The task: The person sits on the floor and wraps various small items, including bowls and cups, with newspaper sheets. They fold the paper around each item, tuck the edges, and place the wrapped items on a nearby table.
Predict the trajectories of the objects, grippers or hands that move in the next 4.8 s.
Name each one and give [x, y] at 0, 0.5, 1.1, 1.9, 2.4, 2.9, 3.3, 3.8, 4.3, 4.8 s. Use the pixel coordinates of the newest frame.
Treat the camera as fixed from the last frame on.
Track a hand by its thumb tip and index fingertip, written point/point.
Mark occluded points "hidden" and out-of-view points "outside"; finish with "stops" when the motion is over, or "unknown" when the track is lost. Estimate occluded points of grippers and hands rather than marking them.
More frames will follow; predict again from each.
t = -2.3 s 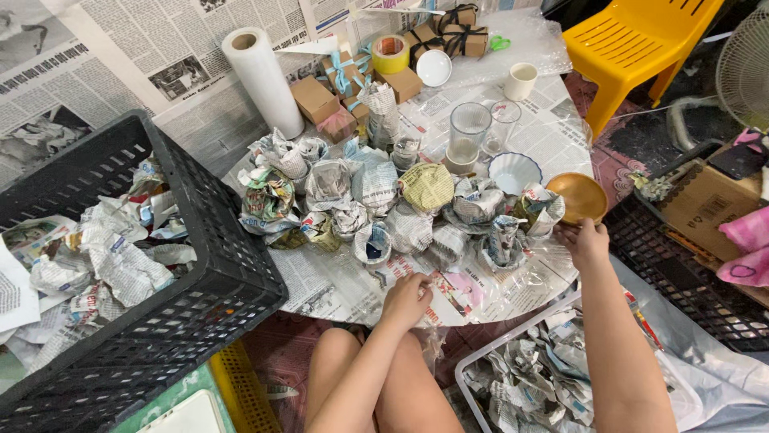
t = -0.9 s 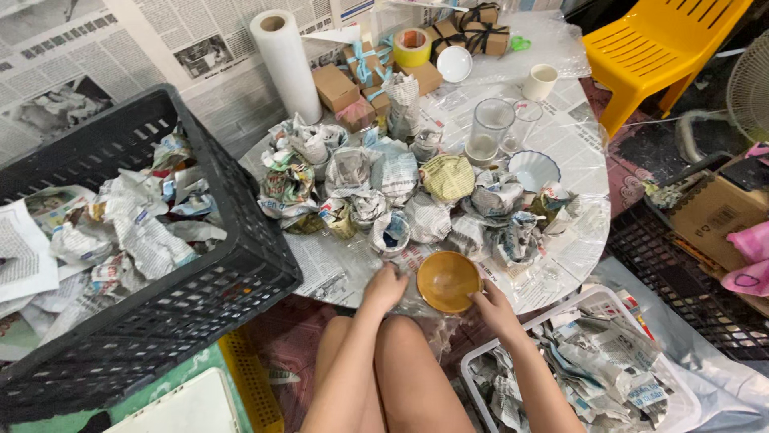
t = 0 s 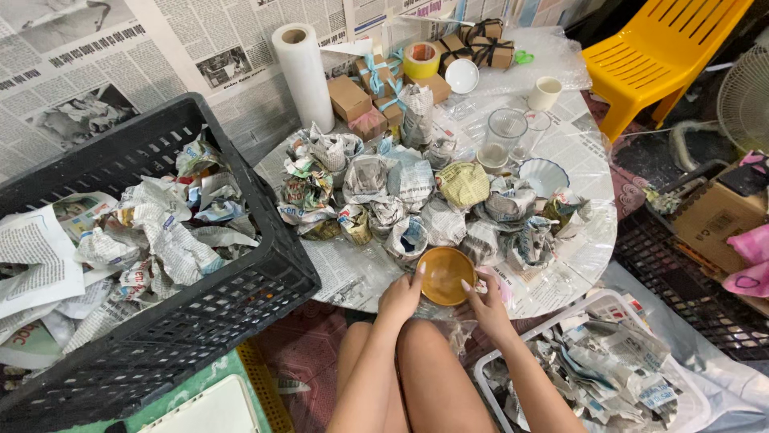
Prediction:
round wooden bowl: [446, 275] [444, 273] [445, 277] [451, 271] [452, 273] [452, 270] [452, 272] [453, 271] [406, 282] [338, 267]
tall clear tumbler: [502, 136] [502, 136] [502, 136] [505, 128] [472, 114] [468, 123] stops
cream ceramic mug: [493, 158] [493, 158] [493, 158] [493, 158] [493, 158] [493, 158] [491, 159] [495, 151] [517, 189] [449, 278]
left hand: [421, 271]/[415, 288] [421, 276]/[415, 289] [424, 269]/[417, 279] [433, 258]/[426, 271] [431, 257]/[422, 274] [432, 255]/[424, 270] [430, 257]/[422, 276] [431, 259]/[422, 276] [377, 269]/[377, 283] [332, 286]/[346, 290]
right hand: [467, 288]/[473, 275] [474, 285]/[477, 270] [518, 165]/[527, 141] [507, 144]/[519, 133] [474, 128]/[484, 112] [468, 139]/[478, 117] [491, 156]/[497, 148] [500, 151]/[502, 146] [543, 210]/[544, 199] [450, 306]/[447, 294]

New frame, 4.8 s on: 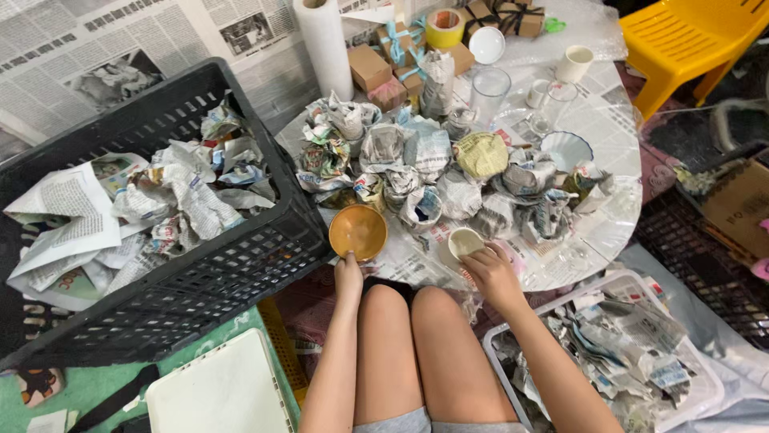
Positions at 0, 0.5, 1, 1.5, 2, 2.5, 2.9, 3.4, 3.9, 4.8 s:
newspaper piece with red SAIGON headline: hidden hidden hidden [598, 296] [628, 299] [537, 293] [482, 302] [466, 305] [440, 332] [597, 359]
left hand: [350, 250]/[363, 255] [357, 249]/[373, 253] [447, 259]/[430, 246] [561, 332]/[554, 322] [557, 323]/[549, 312] [503, 297]/[500, 290] [474, 322]/[465, 317] [427, 303]/[410, 285] [391, 291]/[398, 283] [562, 354]/[561, 301]
right hand: [465, 270]/[462, 258] [470, 276]/[474, 256] [597, 336]/[617, 326] [577, 305]/[583, 296] [623, 319]/[630, 313] [553, 298]/[581, 296] [495, 303]/[485, 297] [501, 311]/[493, 302] [481, 326]/[484, 313] [627, 362]/[643, 361]

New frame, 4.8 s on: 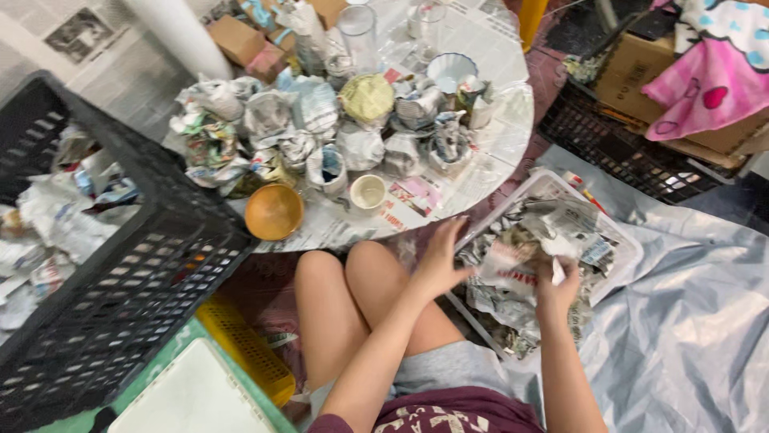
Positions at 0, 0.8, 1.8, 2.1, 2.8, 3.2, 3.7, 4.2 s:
newspaper piece with red SAIGON headline: [517, 265] [442, 227] [425, 226] [304, 223] [292, 230] [291, 227] [316, 201] [299, 213]
crumpled newspaper wad: hidden [502, 270] [492, 250] [461, 209] [333, 182] [349, 181] [366, 182] [358, 195]
left hand: [476, 269]/[462, 222] [442, 252]/[430, 223] [432, 241]/[424, 229] [336, 238]/[349, 240] [308, 236]/[309, 226] [304, 238]/[307, 226] [330, 215]/[335, 204] [319, 222]/[327, 211]
right hand: [540, 259]/[553, 254] [509, 278]/[515, 272] [508, 248]/[518, 232] [476, 193]/[465, 183] [342, 198]/[348, 164] [365, 209]/[362, 190] [353, 206]/[357, 167] [360, 215]/[357, 195]

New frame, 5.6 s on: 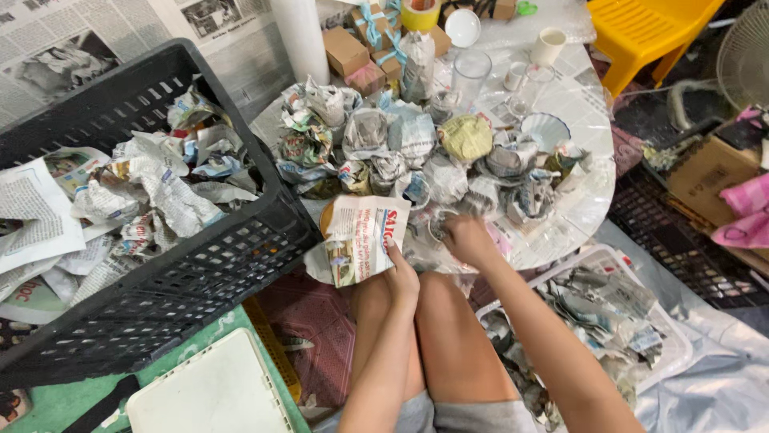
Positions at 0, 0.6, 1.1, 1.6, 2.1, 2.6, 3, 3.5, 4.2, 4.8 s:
newspaper piece with red SAIGON headline: [363, 239] [565, 299] hidden hidden hidden hidden hidden hidden hidden hidden
newspaper sheet with blue headline: hidden hidden hidden [611, 282] [605, 272] [603, 287] [559, 292] [474, 300] [440, 291] [419, 315]
left hand: [389, 244]/[381, 232] [509, 301]/[511, 284] [539, 317]/[541, 307] [552, 305]/[553, 293] [548, 296]/[546, 286] [581, 295]/[569, 277] [517, 275]/[524, 270] [439, 261]/[442, 260] [439, 300]/[418, 298] [358, 274]/[349, 279]
right hand: [446, 236]/[443, 228] [567, 308]/[565, 302] [533, 352]/[541, 339] [605, 275]/[615, 268] [610, 274]/[612, 262] [633, 306]/[640, 295] [606, 323]/[610, 317] [518, 324]/[519, 300] [443, 311]/[439, 295] [482, 283]/[479, 281]

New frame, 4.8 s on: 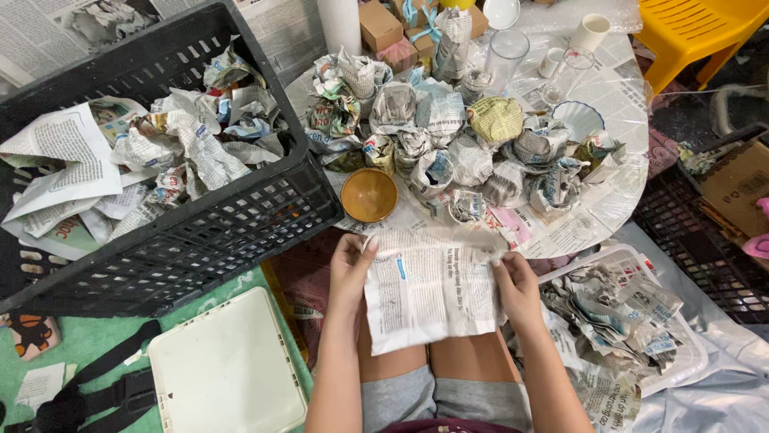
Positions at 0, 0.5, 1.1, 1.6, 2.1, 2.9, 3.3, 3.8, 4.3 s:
cream ceramic mug: [466, 210] [466, 210] [478, 232] [437, 286] [435, 291] [412, 289] [419, 297] [422, 297] [430, 298]
crumpled newspaper wad: [467, 206] [467, 206] [492, 215] [457, 267] [440, 265] [411, 276] hidden hidden hidden
newspaper sheet with blue headline: [430, 286] [415, 286] [417, 285] [406, 289] [412, 315] [412, 297] [423, 302] [450, 304] [440, 296]
left hand: [376, 240]/[366, 244] [463, 304]/[458, 269] [468, 311]/[436, 260] [468, 318]/[465, 288] [386, 291]/[340, 272] [365, 288]/[368, 284] [418, 324]/[406, 291] [440, 308]/[437, 284] [443, 317]/[437, 285]
right hand: [495, 263]/[492, 261] [478, 250]/[484, 234] [470, 230]/[502, 207] [446, 295]/[456, 267] [435, 297]/[451, 260] [419, 304]/[431, 262] [437, 293]/[435, 272] [489, 313]/[510, 290] [477, 305]/[473, 298]

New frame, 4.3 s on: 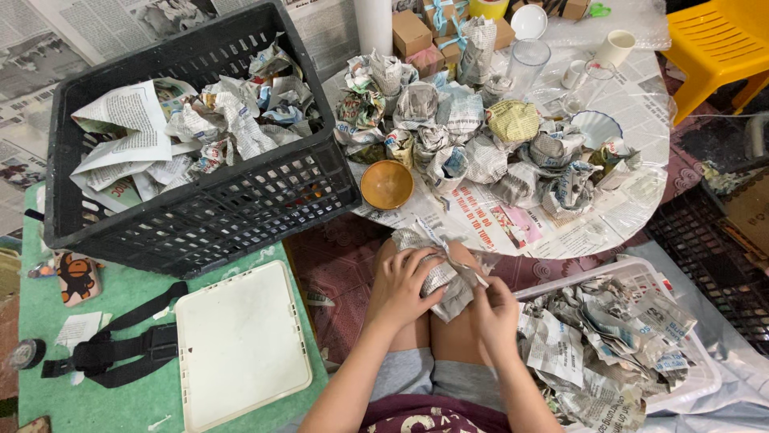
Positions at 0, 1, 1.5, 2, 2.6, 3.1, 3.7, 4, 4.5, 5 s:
cream ceramic mug: [433, 274] [426, 274] [430, 274] [422, 273] [414, 268] stops
newspaper sheet with blue headline: [442, 274] [430, 273] [432, 274] [420, 264] [409, 256] stops
left hand: [442, 291]/[439, 260] [427, 265]/[423, 248] [426, 253]/[422, 235] [415, 279]/[427, 270] [414, 293]/[413, 281] [426, 306]/[419, 268] [421, 290]/[423, 271] [419, 300]/[425, 277] [420, 295]/[421, 281] [415, 301]/[419, 285]
right hand: [477, 288]/[474, 281] [452, 306]/[443, 287] [445, 323]/[441, 286] [440, 295]/[436, 287] [434, 296]/[425, 285] [438, 284]/[429, 258] [445, 283]/[447, 265] [430, 296]/[437, 251] [437, 304]/[435, 255] [432, 294]/[437, 252]

